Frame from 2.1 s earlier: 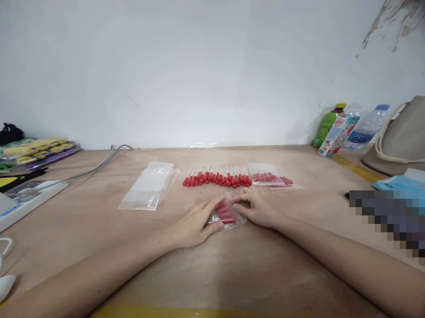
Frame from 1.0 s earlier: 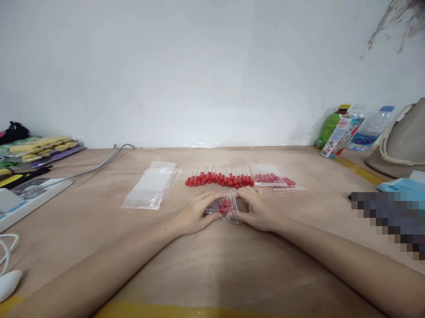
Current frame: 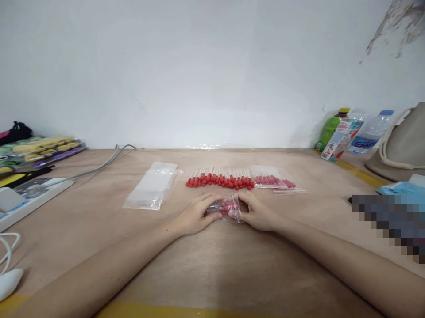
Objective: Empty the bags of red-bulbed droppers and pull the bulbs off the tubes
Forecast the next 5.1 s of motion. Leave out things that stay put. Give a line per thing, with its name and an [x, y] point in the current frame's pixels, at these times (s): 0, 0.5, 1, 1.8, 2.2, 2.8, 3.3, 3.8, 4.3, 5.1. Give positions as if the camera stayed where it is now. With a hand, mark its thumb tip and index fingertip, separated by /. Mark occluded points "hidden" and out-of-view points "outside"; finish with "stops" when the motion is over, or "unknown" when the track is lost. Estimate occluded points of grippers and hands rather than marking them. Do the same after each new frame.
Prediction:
clear zip bag: [267, 176] [267, 176] [267, 176] [267, 176] [275, 174] [279, 174] stops
bunch of red-bulbed droppers: [230, 205] [231, 202] [252, 184] [260, 177] [261, 178] [259, 179] [263, 180] stops
bunch of red-bulbed droppers: hidden hidden [224, 210] [224, 209] [225, 209] [224, 210] [225, 209] [228, 209] [272, 155] [253, 179]
left hand: [221, 215]/[227, 200] [222, 214]/[228, 197] [221, 213]/[225, 197] [221, 213]/[224, 197] [222, 213]/[225, 198] [221, 213]/[225, 198] [222, 214]/[225, 197] [222, 214]/[225, 198] [221, 215]/[222, 188] [224, 223]/[226, 199]
right hand: [230, 211]/[230, 207] [230, 206]/[227, 203] [255, 184]/[254, 185] [265, 186]/[257, 170] [281, 183]/[271, 181] [255, 180]/[253, 177] [237, 205]/[234, 204] [233, 213]/[235, 210] [277, 155]/[276, 152] [241, 206]/[234, 198]

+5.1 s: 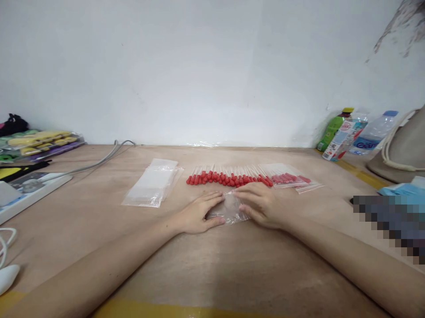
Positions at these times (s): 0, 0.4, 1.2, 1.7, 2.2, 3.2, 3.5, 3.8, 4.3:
clear zip bag: [227, 209] [220, 215] [153, 178] [159, 185] [150, 186] stops
clear zip bag: [283, 174] [283, 174] [286, 155] [288, 145] [229, 227] [226, 214] [227, 210] [220, 218] [220, 216]
left hand: [224, 222]/[227, 197] [214, 201]/[209, 195] [151, 177]/[147, 162] [160, 176]/[156, 159] [224, 237]/[236, 205] [223, 224]/[225, 200] [228, 218]/[231, 198] [231, 203]/[240, 201] [232, 200]/[236, 204]

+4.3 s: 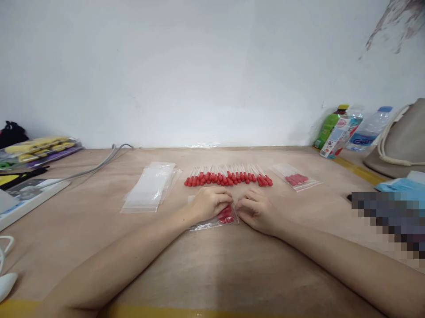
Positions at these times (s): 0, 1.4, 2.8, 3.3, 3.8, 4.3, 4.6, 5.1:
clear zip bag: [216, 217] [218, 213] stops
bunch of red-bulbed droppers: hidden hidden [233, 195] [264, 158] [255, 175] [254, 176] [254, 176] hidden
left hand: [230, 201]/[234, 204] [219, 215]/[222, 193] [218, 221]/[218, 199] stops
right hand: [240, 209]/[238, 212] [234, 206]/[228, 206] [233, 197]/[228, 195] [266, 161]/[263, 158] [255, 174]/[250, 171] [231, 214]/[229, 210] [227, 221]/[227, 211] [231, 216]/[229, 206]

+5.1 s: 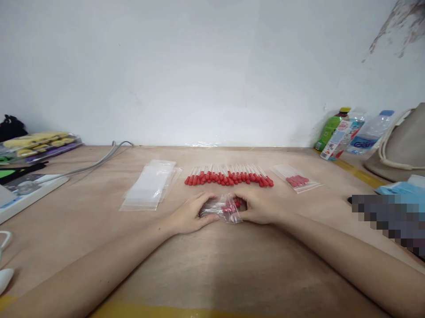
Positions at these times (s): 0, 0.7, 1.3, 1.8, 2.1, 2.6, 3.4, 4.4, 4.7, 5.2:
clear zip bag: [220, 209] [220, 208] [224, 211] [223, 211] [222, 210] [222, 209] [220, 209] [165, 173] [154, 182] [148, 183]
clear zip bag: [297, 179] [297, 179] [297, 179] [297, 179] [297, 179] [297, 179] [297, 179] [298, 180] [299, 159] [219, 221]
bunch of red-bulbed droppers: [227, 207] [238, 199] [278, 154] [253, 175] [249, 173] [240, 172] [243, 175] hidden hidden hidden
left hand: [219, 217]/[219, 197] [218, 217]/[219, 197] [220, 230]/[228, 205] [225, 228]/[234, 208] [225, 228]/[234, 207] [226, 229]/[234, 207] [215, 202]/[216, 196] [162, 171]/[160, 168] [146, 182]/[148, 180] [192, 196]/[197, 188]
right hand: [231, 216]/[229, 206] [235, 203]/[230, 200] [275, 152]/[277, 151] [250, 171]/[244, 166] [245, 177]/[244, 168] [235, 168]/[233, 164] [237, 218]/[229, 209] [289, 174]/[304, 177] [291, 158]/[295, 163] [214, 220]/[217, 209]

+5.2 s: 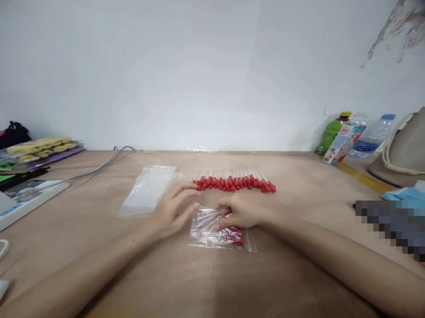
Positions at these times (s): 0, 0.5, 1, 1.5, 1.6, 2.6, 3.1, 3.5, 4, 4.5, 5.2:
left hand: [194, 203]/[198, 195] [223, 238]/[234, 213] [228, 213]/[238, 207] [231, 213]/[240, 214] [231, 214]/[239, 215] [231, 213]/[239, 214] [230, 214]/[242, 216] [231, 215]/[240, 217] [233, 217]/[239, 221] [234, 218]/[236, 223] [233, 218]/[233, 221]
right hand: [217, 228]/[219, 216] [244, 205]/[255, 215] [241, 218]/[242, 218] [240, 219]/[240, 222] [241, 218]/[241, 222] [240, 218]/[240, 221] [240, 220]/[240, 225] [240, 222]/[243, 226] [240, 222]/[243, 227] [241, 223]/[241, 228] [240, 221]/[238, 226]

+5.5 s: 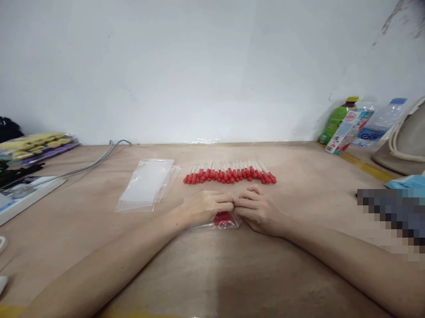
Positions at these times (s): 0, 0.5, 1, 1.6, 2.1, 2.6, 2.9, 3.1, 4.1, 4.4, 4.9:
clear zip bag: [215, 218] [215, 215] [216, 208] [219, 206] [218, 204] [218, 203] [218, 202] [218, 202] [217, 205] [217, 207] [221, 208]
bunch of red-bulbed droppers: hidden hidden [221, 203] [225, 200] [233, 194] [255, 152] [242, 169] [251, 157] [256, 172] stops
bunch of red-bulbed droppers: hidden hidden hidden hidden [220, 211] [221, 210] [220, 210] [220, 210] [218, 209] [221, 207] [234, 199]
left hand: [229, 208]/[228, 214] [220, 208]/[227, 193] [213, 218]/[215, 190] [213, 214]/[216, 194] [212, 212]/[215, 194] [213, 211]/[215, 193] [212, 212]/[215, 194] [212, 212]/[214, 195] [213, 212]/[216, 194] [213, 211]/[216, 194] [212, 222]/[220, 196]
right hand: [240, 210]/[237, 217] [239, 204]/[230, 205] [225, 207]/[226, 204] [230, 200]/[224, 200] [236, 185]/[236, 188] [257, 154]/[253, 151] [239, 170]/[238, 170] [249, 160]/[248, 158] [228, 213]/[226, 210] [225, 212]/[230, 211] [238, 201]/[237, 196]

